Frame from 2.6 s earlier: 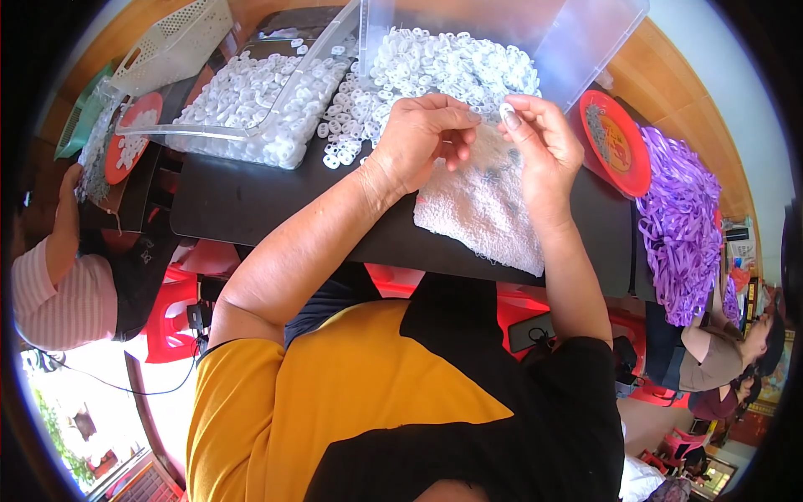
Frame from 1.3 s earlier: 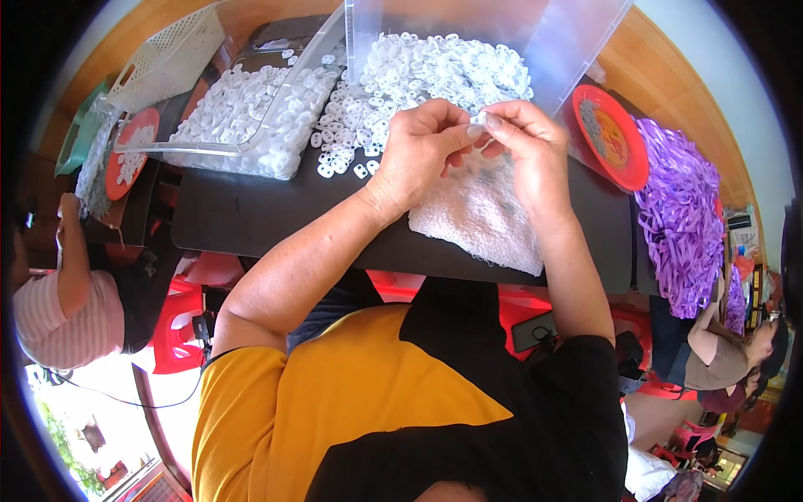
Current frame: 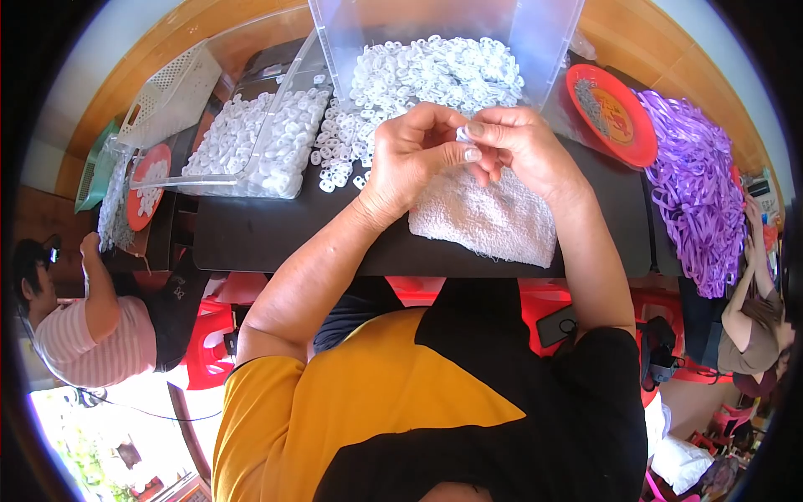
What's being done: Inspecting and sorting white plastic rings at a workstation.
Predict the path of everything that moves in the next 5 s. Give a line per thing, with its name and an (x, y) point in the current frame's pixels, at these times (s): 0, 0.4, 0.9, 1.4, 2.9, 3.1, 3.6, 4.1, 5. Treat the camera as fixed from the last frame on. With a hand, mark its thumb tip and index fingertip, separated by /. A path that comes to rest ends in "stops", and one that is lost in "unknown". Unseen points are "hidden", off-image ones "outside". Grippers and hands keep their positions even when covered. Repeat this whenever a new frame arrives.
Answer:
small white plastic ring piece: (463, 133) (457, 138) (457, 133) (458, 143) (500, 83) (504, 83) (484, 113) (463, 132) (459, 137)
left hand: (478, 157)/(470, 127) (476, 158)/(462, 132) (473, 149)/(459, 131) (471, 158)/(457, 142) (500, 195)/(504, 188) (481, 157)/(483, 157) (457, 139)/(457, 122) (455, 149)/(455, 121) (454, 158)/(459, 129)
right hand: (470, 126)/(476, 148) (466, 128)/(466, 152) (468, 122)/(464, 145) (468, 131)/(469, 155) (500, 85)/(505, 98) (502, 87)/(507, 98) (483, 113)/(489, 113) (471, 138)/(470, 137) (475, 146)/(473, 151)

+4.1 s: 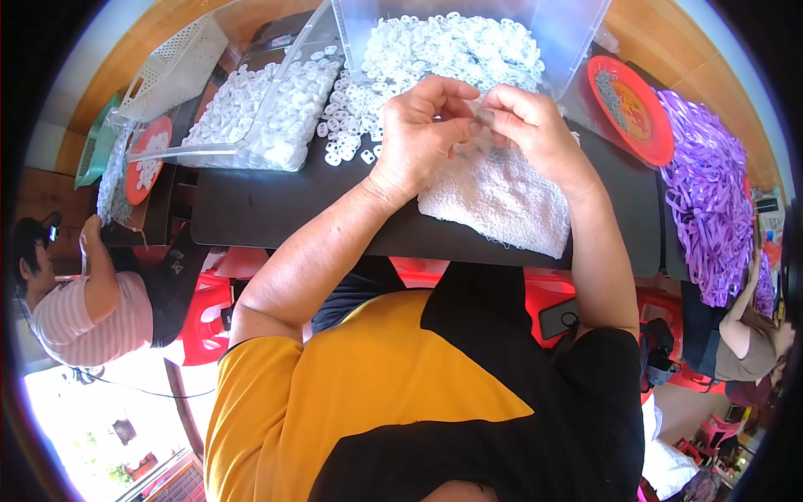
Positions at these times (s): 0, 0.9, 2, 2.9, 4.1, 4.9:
left hand: (471, 128)/(473, 98) (469, 136)/(476, 107) (478, 122)/(482, 110) (462, 101)/(469, 112) (449, 91)/(447, 100) (340, 309)/(337, 292)
right hand: (489, 117)/(487, 116) (493, 126)/(490, 131) (497, 106)/(499, 103) (486, 106)/(486, 101) (484, 97)/(486, 97) (489, 87)/(495, 94)

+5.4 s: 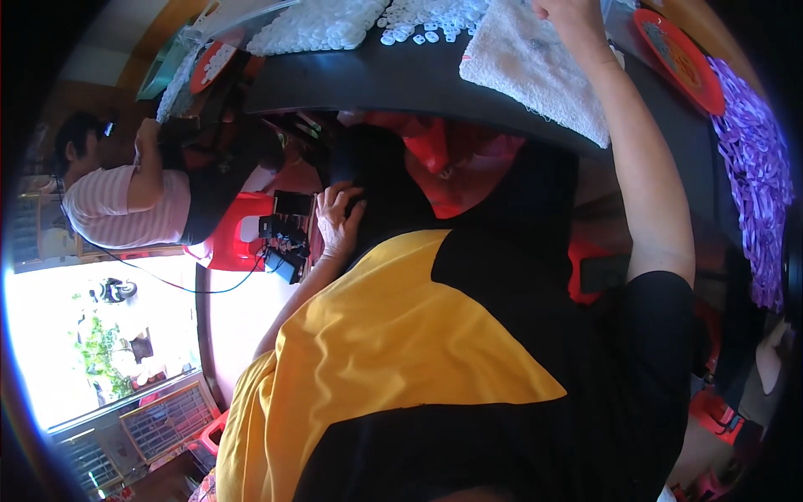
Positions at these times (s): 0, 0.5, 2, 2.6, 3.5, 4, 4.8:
left hand: (364, 205)/(360, 192) (353, 216)/(346, 201) (458, 43)/(446, 32) (452, 45)/(444, 32) (457, 44)/(454, 34) (485, 13)/(482, 9) outside
right hand: outside outside (526, 5)/outside (518, 9)/(518, 4) (518, 9)/(518, 5) outside outside/(509, 4)

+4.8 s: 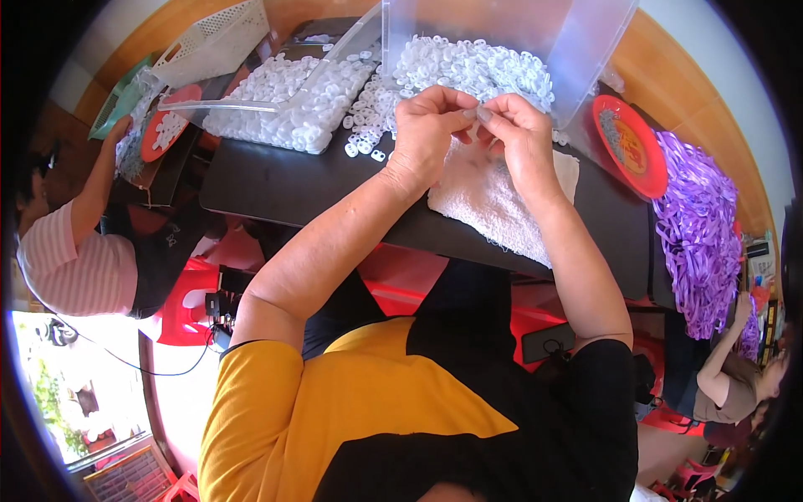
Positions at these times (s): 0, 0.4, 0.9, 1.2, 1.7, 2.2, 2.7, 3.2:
left hand: (473, 112)/(471, 106) (474, 112)/(476, 114) (472, 112)/(472, 112) (475, 116)/(473, 113) (475, 119)/(475, 115) (473, 122)/(473, 120) (472, 121)/(468, 121) (474, 121)/(470, 126)
right hand: (483, 112)/(482, 118) (486, 111)/(485, 118) (494, 119)/(490, 111) (496, 122)/(490, 113) stops

